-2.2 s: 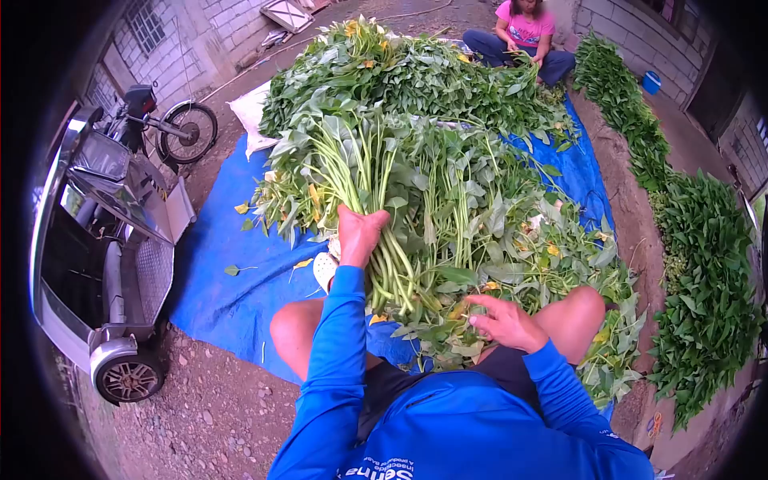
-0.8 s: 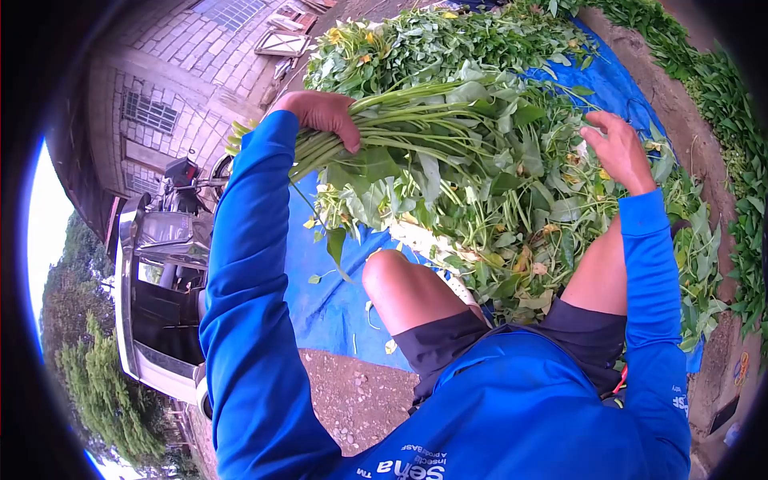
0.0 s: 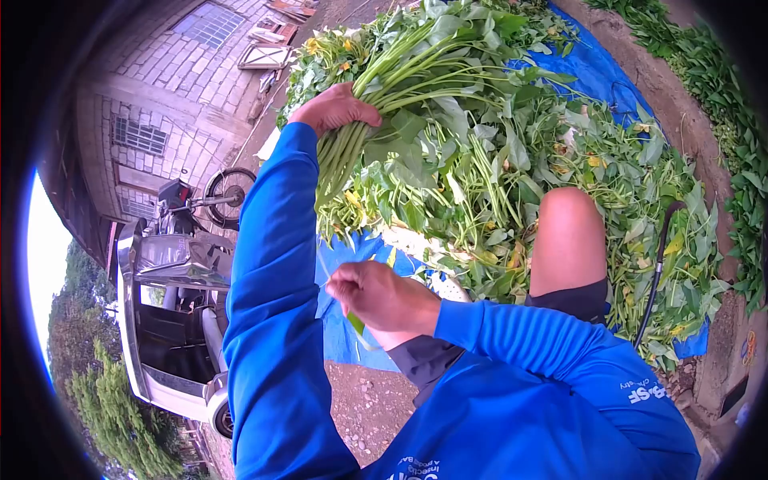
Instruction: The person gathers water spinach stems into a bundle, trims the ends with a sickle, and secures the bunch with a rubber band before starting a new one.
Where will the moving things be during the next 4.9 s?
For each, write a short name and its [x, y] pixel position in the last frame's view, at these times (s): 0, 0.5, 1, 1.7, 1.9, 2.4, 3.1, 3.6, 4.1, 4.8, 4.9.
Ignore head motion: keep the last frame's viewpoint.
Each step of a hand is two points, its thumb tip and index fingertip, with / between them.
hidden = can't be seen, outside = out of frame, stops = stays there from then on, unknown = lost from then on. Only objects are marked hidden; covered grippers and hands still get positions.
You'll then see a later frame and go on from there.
bundle of water spinach: [396, 86] [432, 96] [574, 148] [514, 269] [498, 287] [474, 291] [463, 298] [507, 271] [531, 273] [532, 292] [530, 302]
loose green leaf with stalk: [355, 322] [686, 221] hidden hidden hidden hidden hidden hidden hidden hidden hidden
left hand: [379, 120]/[359, 96] [382, 124]/[381, 76] [499, 156]/[521, 117] [472, 322]/[471, 276] [434, 291]/[417, 262] [454, 322]/[444, 299] [451, 325]/[438, 303] [443, 287]/[429, 266] [442, 288]/[440, 278] [513, 254]/[528, 264] [507, 290]/[523, 280]
right hand: [335, 288]/[341, 295] [682, 226]/[694, 222] [586, 39]/[566, 37] [485, 289]/[491, 261] [489, 312]/[494, 284] [469, 311]/[461, 293] [417, 285]/[418, 281] [436, 295]/[423, 270] [476, 281]/[478, 274] [500, 285]/[501, 272] [504, 269]/[507, 252]

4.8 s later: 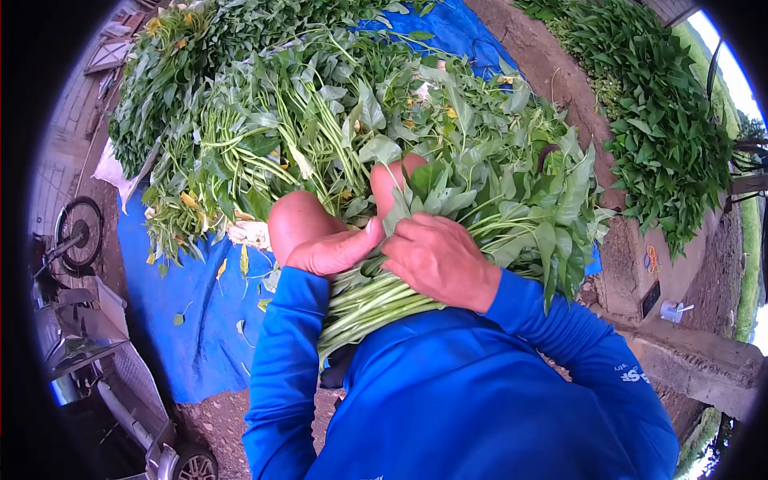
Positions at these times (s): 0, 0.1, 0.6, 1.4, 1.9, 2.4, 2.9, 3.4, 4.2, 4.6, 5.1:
bundle of water spinach: [432, 264] [437, 278] [428, 273] [426, 269] [410, 229] [405, 262] [399, 270] [386, 270] [390, 273] [404, 260] [409, 253]
left hand: [400, 227]/[411, 232] [411, 274]/[414, 252] [404, 252]/[396, 258] [415, 270]/[416, 274] [371, 230]/[360, 215] [364, 248]/[383, 192] [377, 264]/[359, 187] [353, 239]/[349, 230] [366, 263]/[341, 223] [388, 263]/[355, 222] [380, 257]/[367, 227]
right hand: [394, 267]/[391, 251] [394, 247]/[392, 226] [450, 308]/[434, 259] [442, 301]/[420, 278] [406, 262]/[379, 232] [488, 344]/[446, 328] [397, 264]/[360, 166] [408, 261]/[364, 167] [382, 257]/[361, 223] [408, 247]/[377, 213] [454, 207]/[409, 181]

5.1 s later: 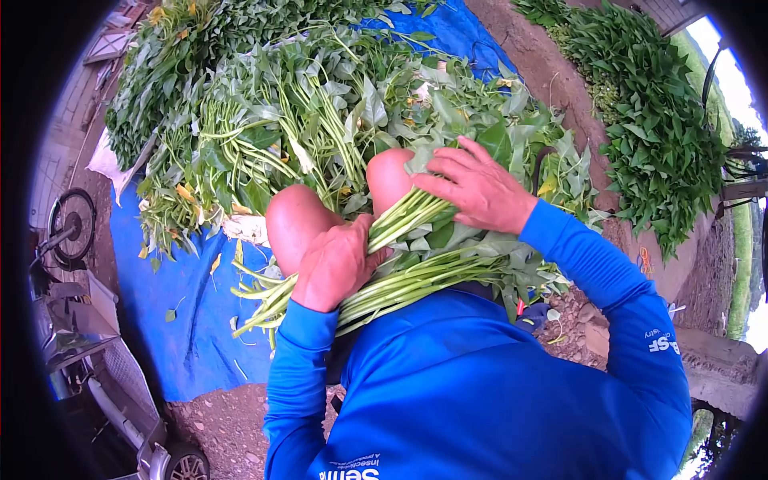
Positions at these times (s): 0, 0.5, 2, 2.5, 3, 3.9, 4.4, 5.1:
bundle of water spinach: [414, 246] [412, 263] [389, 276] [387, 246] [392, 244] [375, 289] [416, 277] [425, 260]
left hand: [385, 249]/[372, 220] [388, 253]/[377, 223] [325, 341]/[303, 305] [294, 272]/[298, 243] [360, 322]/[335, 290] [403, 278]/[401, 236] [448, 259]/[438, 221] [460, 247]/[456, 223]
right hand: [458, 202]/[417, 175] [426, 239]/[396, 188] [352, 338]/[325, 297] [358, 272]/[340, 241] [356, 250]/[339, 208] [427, 252]/[401, 212] [460, 207]/[445, 167] [463, 180]/[445, 157]

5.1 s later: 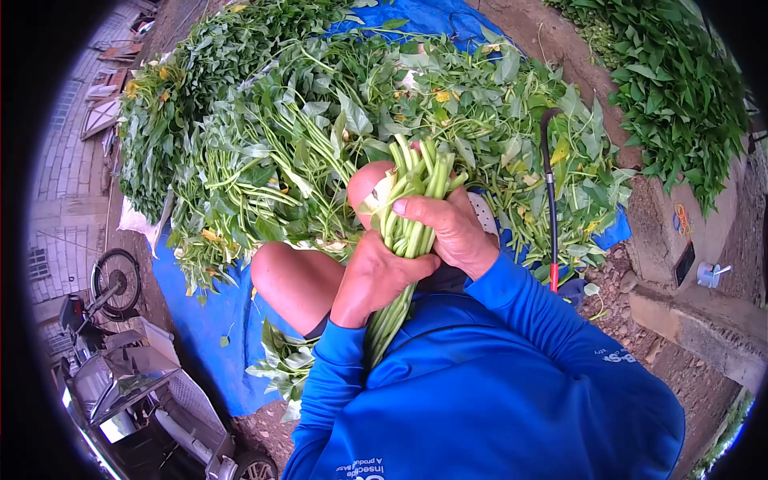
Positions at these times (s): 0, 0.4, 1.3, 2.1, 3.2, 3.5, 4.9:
bundle of water spinach: [390, 288] [400, 289] [406, 250] [429, 226] [396, 251] [375, 268] [214, 412]
sickle with black and red handle: [551, 196] [551, 196] [547, 186] [524, 211] [583, 194] stops
left hand: [435, 263]/[429, 237] [438, 271]/[433, 244] [442, 239]/[430, 226] [464, 213]/[455, 191] [432, 217]/[426, 180] [395, 208]/[402, 192] [159, 448]/[152, 438]
right hand: [404, 204]/[390, 177] [425, 206]/[409, 184] [545, 197]/[555, 196] [554, 236]/[547, 215] [515, 178]/[518, 143] [368, 185]/[343, 140] [320, 153]/[319, 153]

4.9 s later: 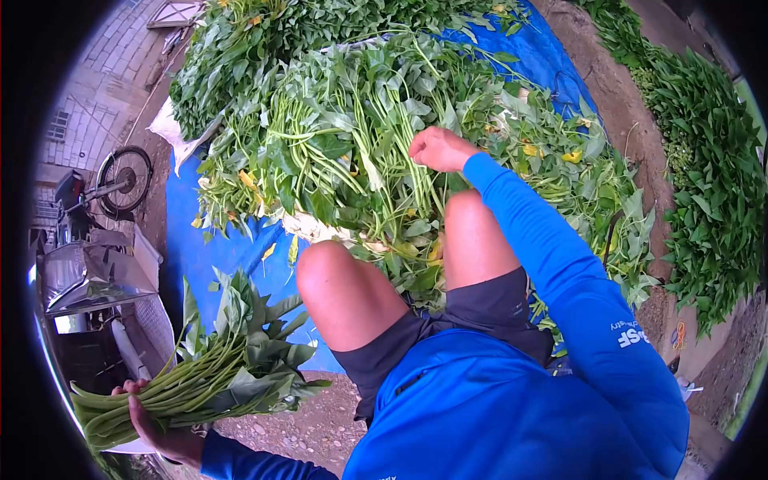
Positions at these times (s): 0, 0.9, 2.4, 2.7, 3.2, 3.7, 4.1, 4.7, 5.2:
bundle of water spinach: [204, 378] [226, 379] [346, 306] [309, 316] [257, 316] [178, 319] [209, 320] [228, 330] [235, 365]
single water spinach stem: hidden [367, 105] [440, 280] [383, 255] [268, 198] outside [205, 352] hidden hidden
left hand: [129, 401]/[120, 383] [189, 374]/[172, 361] [362, 342]/[385, 262] [323, 337]/[348, 256] [235, 303]/[247, 221] [99, 282]/[104, 200] [91, 262]/[109, 154] [101, 275]/[104, 166] [238, 358]/[227, 277]
right hand: [415, 158]/[412, 156] [399, 121]/[403, 121] [471, 289]/[428, 276] [556, 169]/[551, 135] [271, 172]/[271, 165] unknown

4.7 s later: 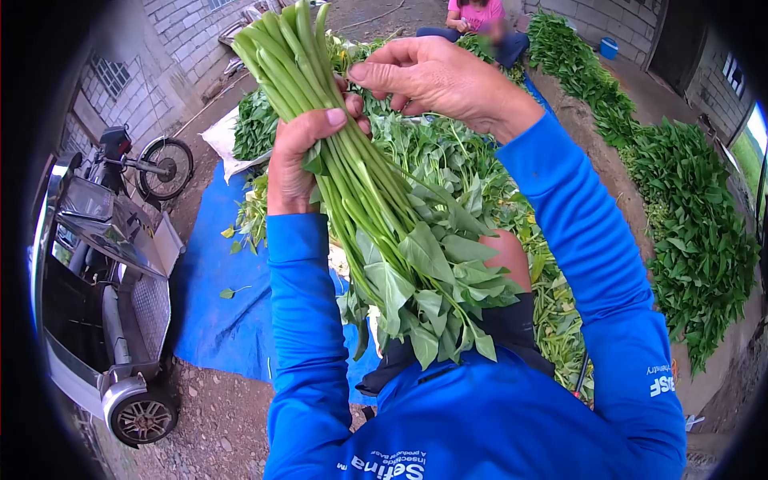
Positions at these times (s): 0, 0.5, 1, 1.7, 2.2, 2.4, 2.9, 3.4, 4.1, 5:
bundle of water spinach: [366, 198] [311, 270] [490, 312] [517, 303] [520, 306] [518, 310] [492, 310] [495, 312] [490, 318] [505, 289]
rubber band: hidden hidden hidden hidden [700, 345] hidden hidden hidden hidden [511, 272]
left hand: [333, 116]/[343, 85] [325, 256]/[328, 211] [505, 316]/[497, 295] [522, 321]/[521, 311] [522, 325]/[522, 320] [519, 330]/[522, 325] [514, 324]/[504, 280] [501, 237]/[520, 262] [510, 273]/[499, 286] [490, 272]/[489, 268]
right hand: [352, 80]/[365, 86] [554, 288]/[550, 289] [630, 383]/[629, 383] [678, 358]/[680, 359] [706, 342]/[710, 334] [607, 319]/[600, 298] [504, 276]/[505, 253] [515, 284]/[525, 261] [526, 329]/[518, 306] [515, 286]/[517, 267]

